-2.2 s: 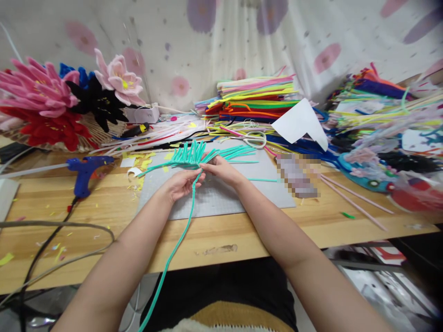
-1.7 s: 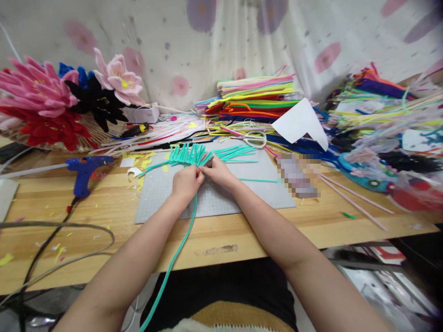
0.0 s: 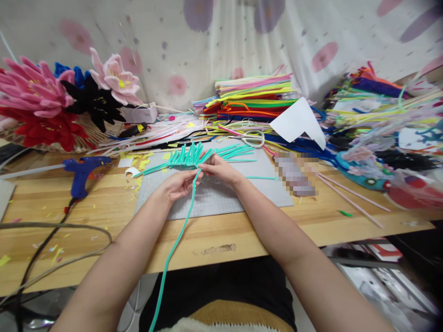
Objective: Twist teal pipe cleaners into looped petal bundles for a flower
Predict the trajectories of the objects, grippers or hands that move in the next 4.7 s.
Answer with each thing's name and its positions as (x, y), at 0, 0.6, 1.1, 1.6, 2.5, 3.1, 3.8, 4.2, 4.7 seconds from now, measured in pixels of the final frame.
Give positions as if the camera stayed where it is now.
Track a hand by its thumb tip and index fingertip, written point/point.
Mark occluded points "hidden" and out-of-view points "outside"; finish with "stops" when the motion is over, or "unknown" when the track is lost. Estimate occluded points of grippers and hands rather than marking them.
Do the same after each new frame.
teal pipe cleaner petal bundle with long stem: (188, 160) (188, 160) (187, 159) (171, 158) (170, 158) (169, 158) (170, 154) (170, 154) (171, 158)
single teal pipe cleaner: (253, 178) (253, 178) (253, 178) (248, 172) (246, 178) (232, 190) (177, 192) (162, 175) (163, 166)
left hand: (197, 172)/(200, 172) (200, 174)/(202, 176) (203, 168)/(199, 171) (195, 167)/(190, 171) (191, 163)/(189, 167) (187, 161)/(183, 165) (192, 161)/(186, 163) (197, 166)/(188, 164) (196, 165)/(191, 166)
right hand: (197, 166)/(202, 167) (194, 171)/(201, 169) (198, 167)/(204, 168) (205, 164)/(206, 167) (208, 159)/(206, 161) (207, 169)/(211, 168) (207, 160)/(208, 161) (207, 160)/(209, 160) (207, 165)/(204, 162)

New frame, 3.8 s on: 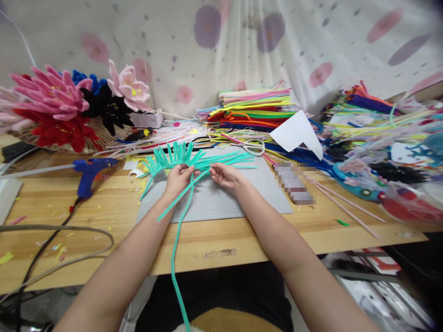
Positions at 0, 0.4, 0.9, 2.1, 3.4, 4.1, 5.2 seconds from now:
teal pipe cleaner petal bundle with long stem: (175, 159) (176, 158) (176, 163) (180, 162) (187, 160) (192, 156) (194, 155)
single teal pipe cleaner: (183, 195) (172, 178) (173, 169) (177, 169) hidden hidden hidden
left hand: (196, 166)/(190, 167) (201, 171)/(192, 169) (199, 170)/(195, 171) (199, 169)/(201, 175) (202, 175)/(196, 169) (202, 171)/(196, 167) (204, 168)/(200, 166)
right hand: (210, 166)/(211, 166) (210, 166)/(212, 166) (210, 171)/(207, 167) (213, 171)/(211, 172) (200, 175)/(200, 174) (204, 172)/(204, 167) (202, 168)/(199, 167)

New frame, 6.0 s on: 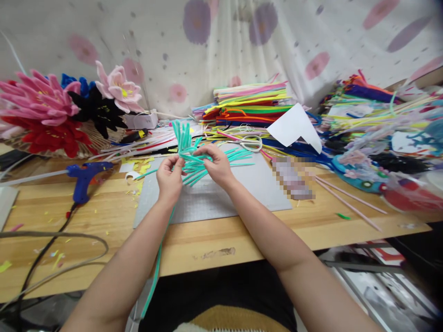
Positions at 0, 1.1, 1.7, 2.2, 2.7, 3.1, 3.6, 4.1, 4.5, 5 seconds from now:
teal pipe cleaner petal bundle with long stem: (186, 152) (176, 159) (190, 161) (193, 160) (194, 162) (194, 161) (190, 160) (191, 159) (192, 158) (189, 156)
left hand: (185, 157)/(182, 160) (195, 165)/(191, 169) (207, 177)/(202, 172) (206, 184)/(200, 163) (204, 179)/(197, 161) (202, 174)/(196, 165) (199, 171)/(183, 165) (198, 168)/(191, 167) (196, 168)/(190, 164) (196, 166)/(191, 169)
right hand: (202, 158)/(193, 155) (198, 171)/(201, 156) (199, 174)/(201, 168) (202, 171)/(206, 168) (202, 176)/(206, 165) (203, 174)/(206, 161) (200, 176)/(203, 163) (201, 173)/(206, 160) (198, 172)/(206, 160) (194, 175)/(198, 146)

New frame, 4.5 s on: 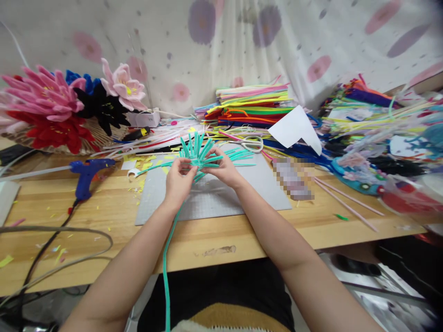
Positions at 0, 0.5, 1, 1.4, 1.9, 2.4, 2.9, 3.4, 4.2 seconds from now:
teal pipe cleaner petal bundle with long stem: (195, 157) (192, 155) (191, 153) (181, 154) (179, 154) (179, 157) (178, 158) (181, 158) (181, 160)
left hand: (198, 167)/(192, 162) (198, 164)/(193, 167) (202, 165)/(196, 166) (191, 156)/(182, 159) (190, 159)/(185, 162) (193, 163)/(187, 165) (195, 163)/(189, 165) (197, 165)/(193, 166) (199, 167)/(195, 171)
right hand: (201, 171)/(208, 159) (197, 173)/(201, 145) (196, 166)/(197, 170) (207, 154)/(200, 157) (205, 158)/(208, 163) (206, 157)/(210, 161) (207, 165)/(208, 162) (206, 168)/(205, 167) (210, 172)/(215, 171)

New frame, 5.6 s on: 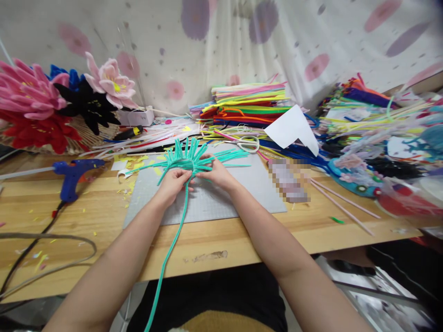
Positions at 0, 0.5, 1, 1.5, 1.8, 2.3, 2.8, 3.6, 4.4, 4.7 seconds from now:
left hand: (198, 171)/(193, 176) (194, 173)/(190, 166) (193, 171)/(193, 171) (191, 176)/(190, 176) (193, 176)/(194, 177) (195, 170)/(194, 177) (191, 171)/(192, 169) (193, 174)/(194, 173) (194, 171)/(191, 174) (195, 175)/(190, 175)

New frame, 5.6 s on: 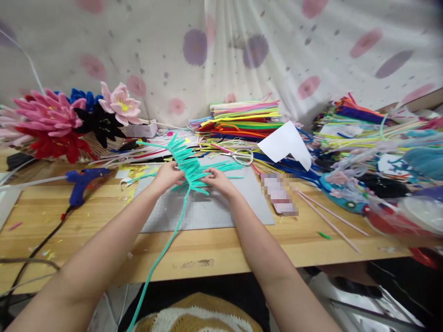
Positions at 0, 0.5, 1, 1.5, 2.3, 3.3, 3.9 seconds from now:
teal pipe cleaner petal bundle with long stem: (188, 166) (193, 172) (190, 184) (198, 192) (208, 189) (204, 191) (211, 188)
single teal pipe cleaner: hidden hidden hidden hidden hidden (205, 176) (329, 103)
left hand: (188, 175)/(187, 171) (188, 183)/(194, 179) (181, 192)/(182, 191) (184, 193)/(188, 196) (197, 187)/(192, 186) (195, 188)/(192, 182) (188, 185)/(190, 180)
right hand: (199, 180)/(204, 174) (192, 187)/(192, 176) (206, 165)/(204, 161) (196, 178)/(200, 174) (236, 159)/(233, 161) (213, 177)/(211, 175) (276, 145)/(272, 138)

